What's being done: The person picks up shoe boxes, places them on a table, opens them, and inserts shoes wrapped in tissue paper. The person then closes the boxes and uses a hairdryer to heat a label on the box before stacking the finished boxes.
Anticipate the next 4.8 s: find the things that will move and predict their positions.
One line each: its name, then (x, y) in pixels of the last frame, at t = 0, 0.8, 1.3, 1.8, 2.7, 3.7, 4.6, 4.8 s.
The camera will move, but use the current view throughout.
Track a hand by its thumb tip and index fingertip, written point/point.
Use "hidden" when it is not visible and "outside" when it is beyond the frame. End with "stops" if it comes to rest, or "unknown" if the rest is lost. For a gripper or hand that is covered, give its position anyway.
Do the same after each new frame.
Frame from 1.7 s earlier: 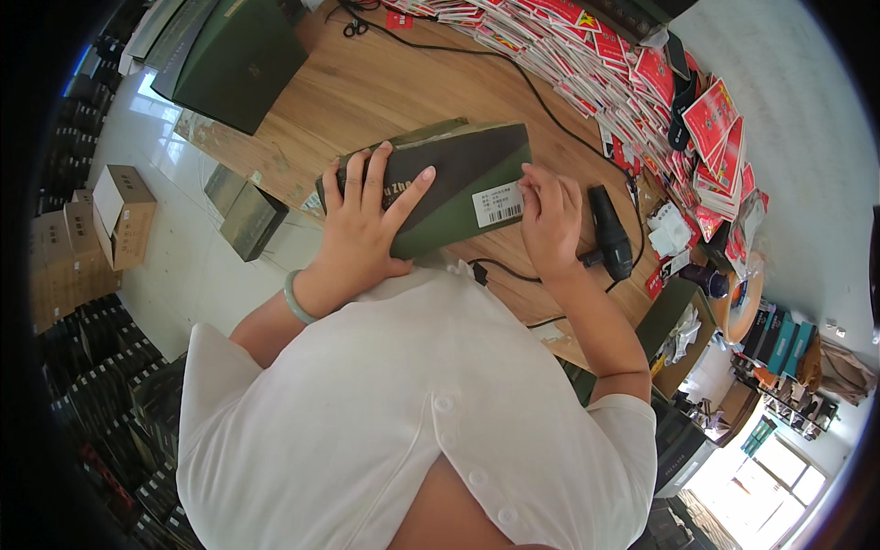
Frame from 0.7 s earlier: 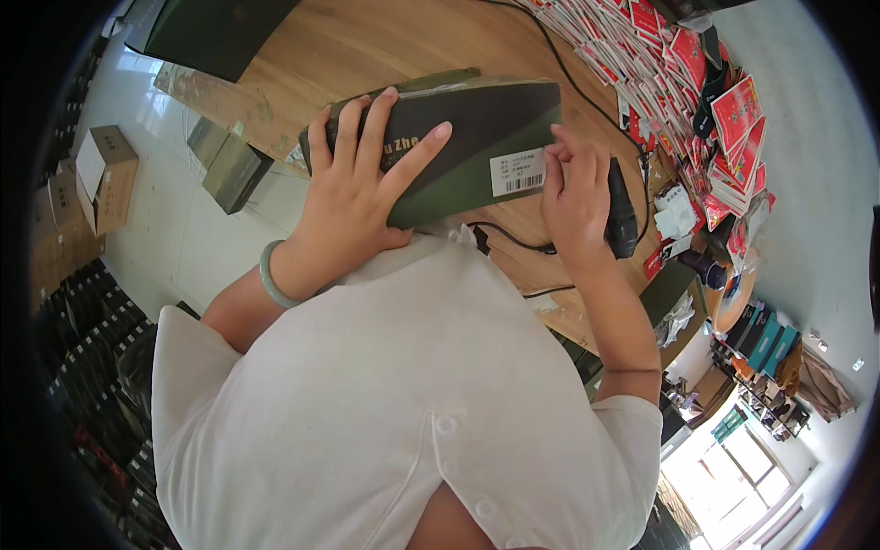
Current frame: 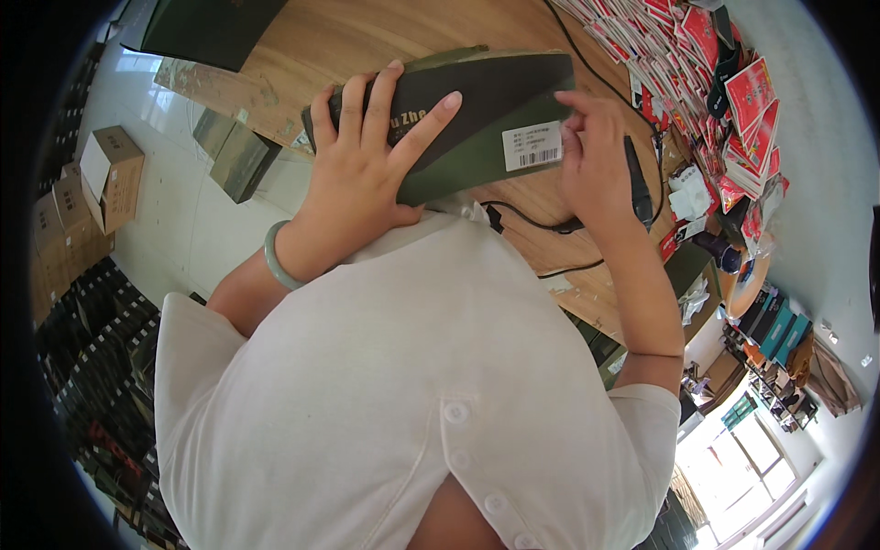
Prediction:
right hand: (571, 134)/(561, 99) (564, 124)/(566, 118) (580, 125)/(587, 120) (563, 125)/(567, 121) (569, 134)/(572, 118) (558, 143)/(566, 136) (565, 177)/(572, 169) (565, 177)/(572, 171)

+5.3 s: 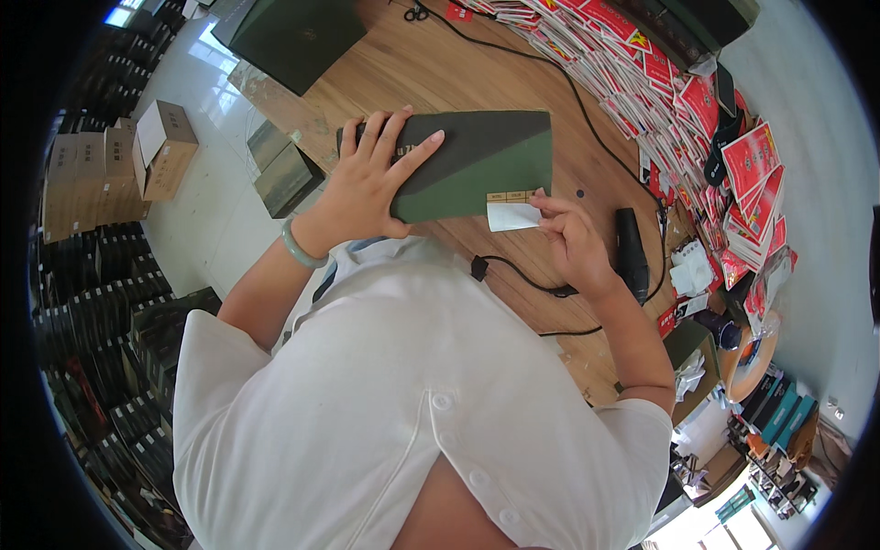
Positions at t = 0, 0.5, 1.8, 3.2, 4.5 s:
green and black shoe box with shipping label: (451, 164) (454, 110) (481, 79) stops
white barcode label: (513, 216) (552, 203) (334, 81) (332, 83) hidden
olive and black shoe box: (293, 39) (293, 39) (272, 58) (284, 60) (283, 63)
left hand: (409, 217)/(444, 136) (408, 161)/(442, 67) (258, 101)/(283, 29) (284, 107)/(307, 61) (273, 39)/(282, 34)
right hand: (544, 224)/(549, 225) (561, 196)/(574, 188) (307, 79)/(332, 59) (309, 53)/(327, 61) (305, 34)/outside

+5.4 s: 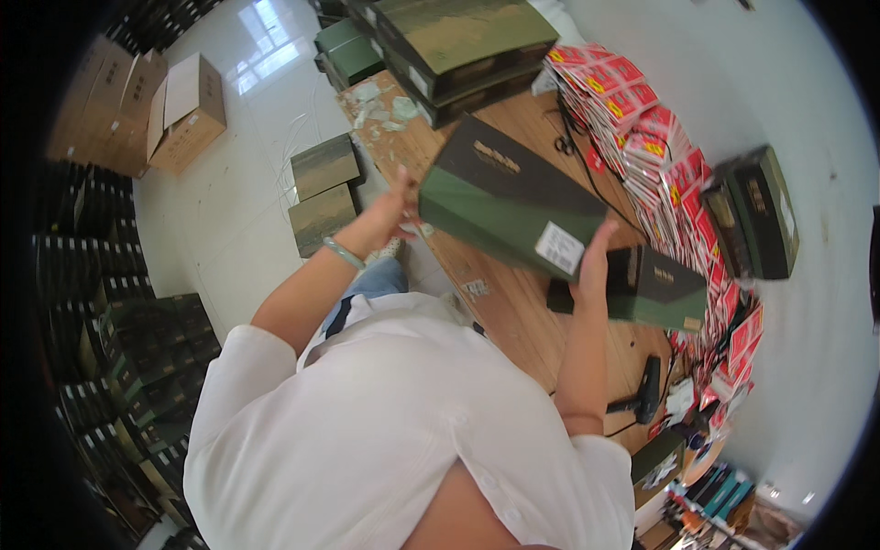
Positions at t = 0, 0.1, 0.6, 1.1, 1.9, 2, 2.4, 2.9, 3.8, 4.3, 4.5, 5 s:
green and black shoe box with shipping label: (646, 289) (646, 289) (646, 289) (646, 289) (646, 289) (606, 292) (627, 348) (525, 282) (280, 409) (233, 455) stops
white barcode label: (558, 247) (558, 273) (527, 206) (483, 124) (423, 53) stops
olive and black shoe box: (513, 202) (514, 221) (481, 234) (526, 49) (459, 6) stops
left hand: (406, 166)/(420, 189) (417, 186)/(440, 214) (439, 180)/(441, 205) (412, 109)/(436, 127) (404, 171)/(416, 183) (411, 185)/(424, 196) (480, 256)/(481, 267) (495, 295)/(447, 275) (257, 451)/(275, 438) (245, 442)/(255, 436) (302, 410)/(308, 407) (271, 416)/(270, 414)
right hand: (612, 225)/(582, 208) (624, 247)/(590, 224) (572, 281)/(546, 279) (614, 95)/(614, 100) (639, 150)/(674, 172) (669, 230)/(694, 249) (640, 392)/(654, 397) (567, 352)/(562, 334) (329, 320)/(333, 301) (295, 323)/(304, 301) (319, 317)/(329, 295) (375, 271)/(387, 262)

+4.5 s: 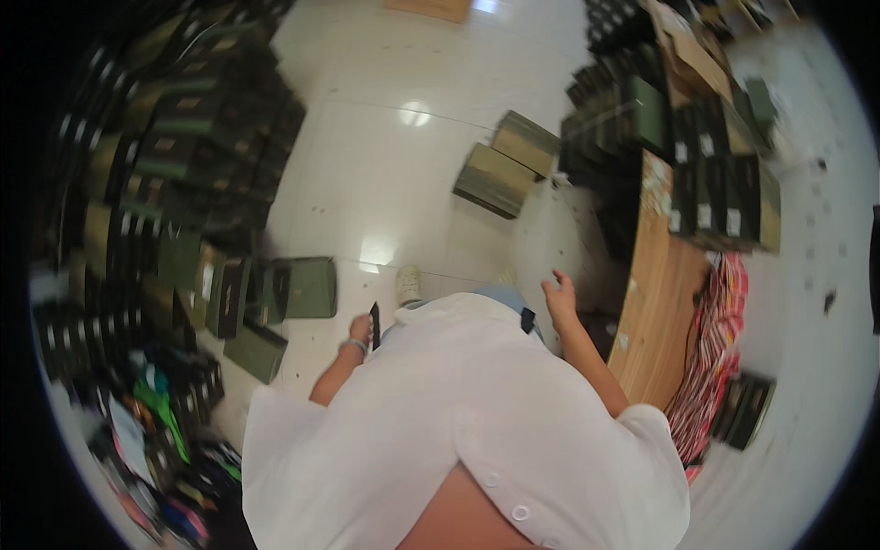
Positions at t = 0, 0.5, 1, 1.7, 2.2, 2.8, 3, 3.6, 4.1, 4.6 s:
olive and black shoe box: (494, 180) (494, 180) (494, 180) (518, 173) (530, 149) (487, 205) (487, 212) (640, 274) (691, 342) (755, 337)
olive and black shoe box: (527, 143) (527, 143) (527, 143) (527, 143) (519, 171) (499, 177) (501, 177) (679, 240) hidden hidden
left hand: (366, 312)/(370, 313) (324, 290)/(319, 285) (466, 195)/(455, 192) (483, 157)/(478, 157) (499, 134)/(497, 138) (462, 182)/(461, 189) (454, 184)/(452, 192) (610, 199)/(606, 211) (696, 278)/(684, 292) (766, 278)/(762, 291)
right hand: (543, 280)/(554, 270) (555, 272)/(560, 272) (527, 251)/(529, 254) (541, 201)/(547, 205) (558, 181)/(550, 188) (521, 214)/(508, 219) (527, 227)/(530, 223) (680, 307)/(666, 294) (714, 384)/(703, 365) (755, 386)/(746, 371)

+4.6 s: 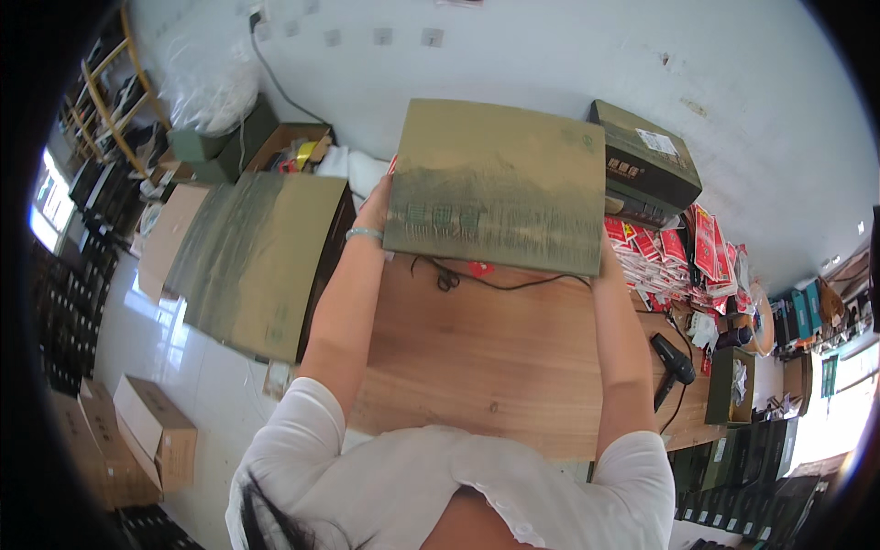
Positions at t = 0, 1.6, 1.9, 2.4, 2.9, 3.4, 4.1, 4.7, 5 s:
olive and black shoe box: (498, 186) (478, 173) stops
olive and black shoe box: hidden (464, 415) (470, 408) (469, 380) (472, 377) (453, 385) (418, 354) (451, 380) (451, 380)
left hand: (392, 165)/(417, 166) (370, 396)/(392, 401) (377, 390)/(386, 406) (386, 379)/(395, 369) (401, 384)/(396, 375) (383, 399)/(379, 385) (344, 377)/(333, 358) (616, 472)/(621, 462) (635, 478)/(635, 472)
right hand: (591, 192)/(560, 194) (550, 410)/(533, 411) (546, 408)/(531, 408) (557, 409)/(547, 410) (576, 314)/(575, 296) (451, 342)/(466, 322) (531, 441)/(536, 429) (589, 527)/(591, 526) outside

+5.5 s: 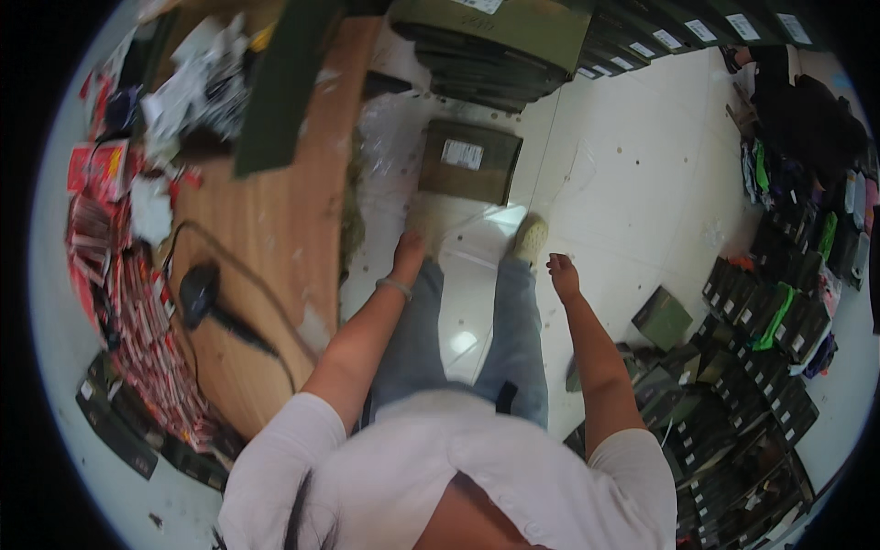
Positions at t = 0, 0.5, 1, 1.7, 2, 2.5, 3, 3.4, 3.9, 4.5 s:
taped olive shoe box with shipping label: (469, 162) (470, 164) (479, 186) (484, 365) (271, 444) (280, 447) (276, 432) (248, 396) (265, 390) (245, 430)
black hair dryer: (201, 296) (201, 296) (201, 296) (201, 296) (201, 296) (201, 296) (173, 314) (140, 416) stops
left hand: (419, 235)/(420, 231) (424, 167)/(409, 174) (427, 188)/(424, 195) (386, 408)/(378, 380) (283, 484)/(279, 468) (341, 478)/(343, 467) (320, 457)/(324, 451) (257, 449)/(269, 437) (300, 436)/(310, 419) (258, 485)/(256, 469)
right hand: (551, 256)/(550, 257) (502, 192)/(516, 190) (522, 214)/(521, 219) (654, 338)/(634, 323) (337, 432)/(338, 408) (241, 388)/(228, 366) (300, 314)/(280, 289) (267, 333)/(285, 313) (241, 331)/(273, 337) (168, 368)/(181, 352)

